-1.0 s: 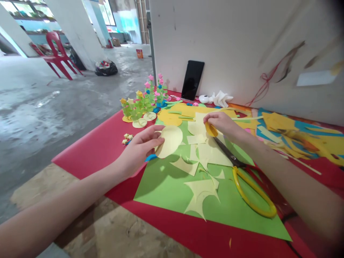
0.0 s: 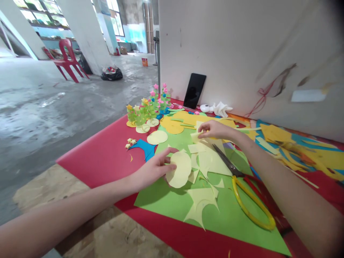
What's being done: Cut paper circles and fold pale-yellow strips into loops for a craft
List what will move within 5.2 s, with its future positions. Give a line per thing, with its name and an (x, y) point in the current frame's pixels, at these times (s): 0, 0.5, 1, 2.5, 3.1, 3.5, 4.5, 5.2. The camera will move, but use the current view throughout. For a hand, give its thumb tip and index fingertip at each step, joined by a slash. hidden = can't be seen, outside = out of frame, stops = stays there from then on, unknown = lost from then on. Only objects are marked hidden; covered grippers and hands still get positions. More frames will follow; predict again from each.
pale yellow paper circle: (178, 169) (179, 168) (180, 164) (192, 147) (191, 147) (192, 147) (181, 150) (168, 165)
golden yellow paper circle: (214, 149) (216, 157) hidden (225, 160) (226, 159) (226, 159) (205, 180) (193, 194)
pale yellow paper circle: (198, 136) (189, 151) (182, 160) (199, 141) (198, 141) (199, 141) (186, 147) hidden
pale yellow paper circle: (157, 138) (157, 138) (157, 138) (157, 138) (159, 143) (156, 140) (171, 151) hidden
left hand: (180, 165)/(179, 154) (179, 164)/(180, 152) (177, 164)/(182, 155) (159, 140)/(159, 143) (158, 146)/(158, 134) (155, 141)/(159, 132) (165, 139)/(178, 140) (174, 157)/(174, 137)
right hand: (198, 134)/(196, 132) (190, 152)/(192, 155) (184, 160)/(185, 160) (199, 142)/(208, 152) (199, 144)/(211, 152) (200, 144)/(212, 149) (182, 154)/(186, 163) (173, 165)/(178, 175)

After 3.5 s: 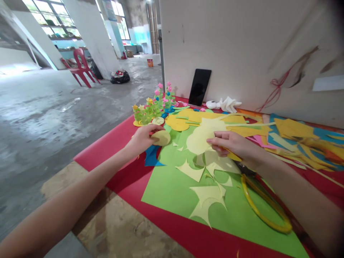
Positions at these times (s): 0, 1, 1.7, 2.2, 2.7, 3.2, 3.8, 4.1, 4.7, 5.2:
pale yellow paper circle: (197, 143) (184, 147) (172, 161) (165, 149) (180, 173) (173, 177) hidden hidden hidden hidden
golden yellow paper circle: (233, 156) (210, 177) (197, 191) (197, 185) (197, 169) (182, 176) (177, 184) (177, 182) hidden hidden
pale yellow paper circle: (203, 137) (189, 144) hidden hidden hidden hidden hidden hidden hidden hidden
pale yellow paper circle: (161, 138) (174, 148) hidden hidden hidden hidden hidden hidden hidden hidden
golden yellow paper circle: hidden (161, 134) (161, 134) (161, 134) (161, 134) (161, 134) (161, 134) (160, 134) (166, 169) (161, 161)
left hand: (160, 139)/(164, 130) (168, 136)/(182, 136) (177, 154)/(177, 134) (164, 133)/(167, 139) (182, 152)/(193, 162) (180, 155)/(194, 165) (184, 163)/(193, 179) (183, 162)/(192, 177) (170, 153)/(180, 159) (168, 146)/(172, 152)
right hand: (204, 140)/(218, 146) (185, 150)/(190, 159) (176, 161)/(182, 171) (182, 162)/(177, 171) (199, 164)/(184, 153) (191, 163)/(182, 156) (161, 132)/(161, 127) (155, 127)/(156, 123) (175, 175)/(169, 175) (169, 172)/(167, 170)

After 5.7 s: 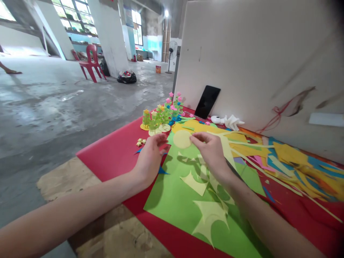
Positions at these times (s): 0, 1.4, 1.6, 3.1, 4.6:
pale yellow paper circle: (182, 139) (170, 142) stops
pale yellow paper strip: hidden hidden hidden (310, 116) (298, 183)
left hand: (162, 137)/(168, 137) (190, 200)/(200, 207) (191, 200)/(200, 207) unknown
right hand: (186, 138)/(187, 137) (235, 142)/(234, 138) (236, 142)/(235, 138) (305, 133)/(294, 131) (313, 162)/(316, 160)

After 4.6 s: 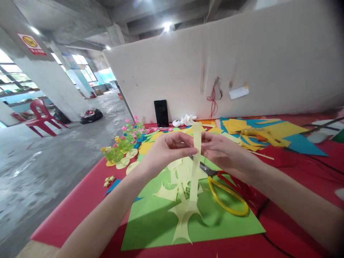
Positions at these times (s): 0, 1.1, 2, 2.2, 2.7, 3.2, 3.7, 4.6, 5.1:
pale yellow paper strip: (196, 163) (199, 166) (199, 173) (199, 168) (204, 145) (208, 137) (198, 152) (194, 137) (197, 143)
left hand: (197, 152)/(194, 148) (198, 144)/(196, 134) (200, 153)/(206, 154) (194, 152)/(208, 160) (189, 144)/(191, 146) (189, 148)/(197, 147) (195, 150)/(204, 142) (201, 146)/(197, 144) (198, 142)/(195, 143)
right hand: (199, 144)/(199, 142) (197, 148)/(198, 148) (199, 149)/(197, 151) (204, 143)/(202, 143) (204, 145)/(200, 144) (213, 135)/(212, 141) (204, 146)/(207, 140) (197, 157)/(198, 157) (206, 151)/(208, 162)

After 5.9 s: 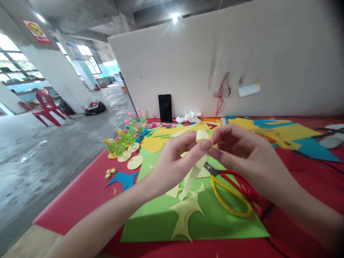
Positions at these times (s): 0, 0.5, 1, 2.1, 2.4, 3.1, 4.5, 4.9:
pale yellow paper strip: (203, 142) (210, 143) (221, 140) (214, 151) (213, 155) (214, 148) (217, 164) (220, 176)
left hand: (211, 140)/(204, 157) (212, 151)/(215, 152) (198, 148)/(218, 141) (211, 152)/(222, 138) (225, 168)/(226, 143) (215, 150)/(214, 143) (218, 161)/(217, 161) (224, 171)/(207, 150)
right hand: (205, 154)/(213, 147) (211, 150)/(218, 143) (213, 144)/(215, 146) (216, 153)/(219, 152) (215, 154)/(216, 155) (222, 150)/(228, 154) (215, 158)/(219, 164) (213, 164)/(225, 177)

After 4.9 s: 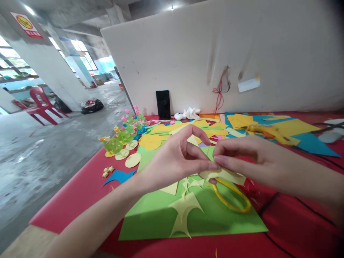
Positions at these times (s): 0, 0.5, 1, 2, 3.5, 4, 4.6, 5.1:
pale yellow paper strip: (219, 173) (221, 158) (220, 142) (220, 157) (221, 155) (220, 157) (219, 163) (220, 172)
left hand: (224, 168)/(206, 146) (225, 161)/(217, 129) (211, 137)/(213, 148) (213, 154)/(209, 168) (219, 155)/(223, 149) (218, 157)/(219, 155) (216, 158)/(217, 159) (217, 163)/(219, 153)
right hand: (212, 161)/(225, 174) (217, 150)/(226, 166) (220, 133)/(225, 149) (220, 149)/(224, 162) (223, 156)/(227, 173) (226, 157)/(229, 175) (226, 160)/(234, 178) (220, 165)/(232, 178)

